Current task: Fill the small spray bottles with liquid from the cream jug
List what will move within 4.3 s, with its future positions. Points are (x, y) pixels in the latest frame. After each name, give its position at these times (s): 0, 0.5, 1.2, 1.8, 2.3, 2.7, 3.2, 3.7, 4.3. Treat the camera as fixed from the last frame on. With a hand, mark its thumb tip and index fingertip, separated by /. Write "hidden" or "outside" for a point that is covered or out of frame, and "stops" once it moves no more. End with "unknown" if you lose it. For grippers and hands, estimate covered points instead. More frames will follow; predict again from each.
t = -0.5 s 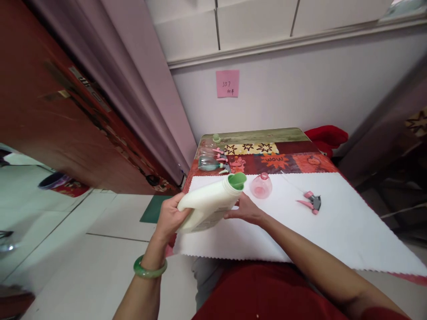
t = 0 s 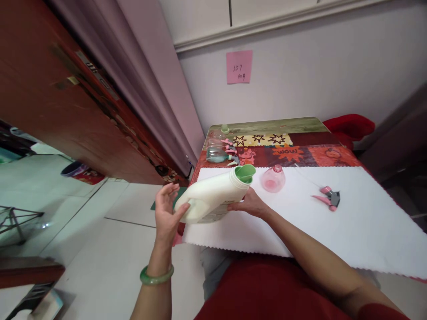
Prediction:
cream jug with green spout: (211, 197) (212, 196) (217, 193) (213, 192) (215, 187) (223, 185) (224, 182) stops
left hand: (187, 202)/(174, 188) (183, 215)/(192, 194) (215, 213)/(205, 200) (205, 211)/(196, 202) (206, 206)/(194, 196) (213, 202)/(198, 192) (217, 199)/(201, 187) (218, 197)/(201, 184) (216, 197)/(198, 184)
right hand: (227, 209)/(225, 191) (230, 208)/(227, 187) (241, 193)/(240, 182) (242, 191)/(236, 180) (246, 188)/(241, 189) (252, 186)/(248, 188) (253, 184)/(248, 185) stops

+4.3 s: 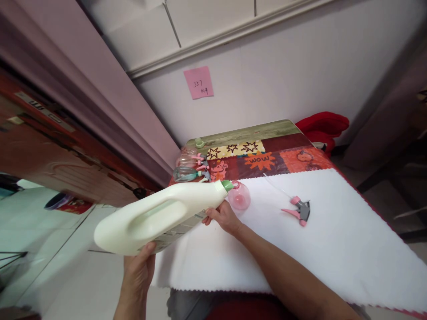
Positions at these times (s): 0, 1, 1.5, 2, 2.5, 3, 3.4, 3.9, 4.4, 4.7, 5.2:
left hand: (156, 238)/(144, 221) (156, 236)/(143, 217) (156, 235)/(137, 215) stops

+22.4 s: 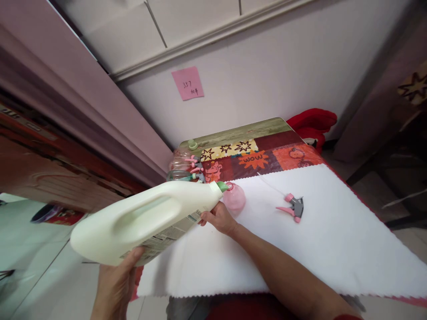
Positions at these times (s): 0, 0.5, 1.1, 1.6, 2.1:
cream jug with green spout: (148, 224) (148, 223) (148, 223) (151, 222) (166, 222)
left hand: (148, 241)/(132, 221) (147, 240)/(133, 221) (146, 239)/(133, 221) (148, 239)/(136, 222) (153, 247)/(151, 230)
right hand: (197, 216)/(197, 212) (198, 216)/(197, 211) (197, 216)/(196, 211) (198, 215)/(197, 210) (196, 221)/(199, 197)

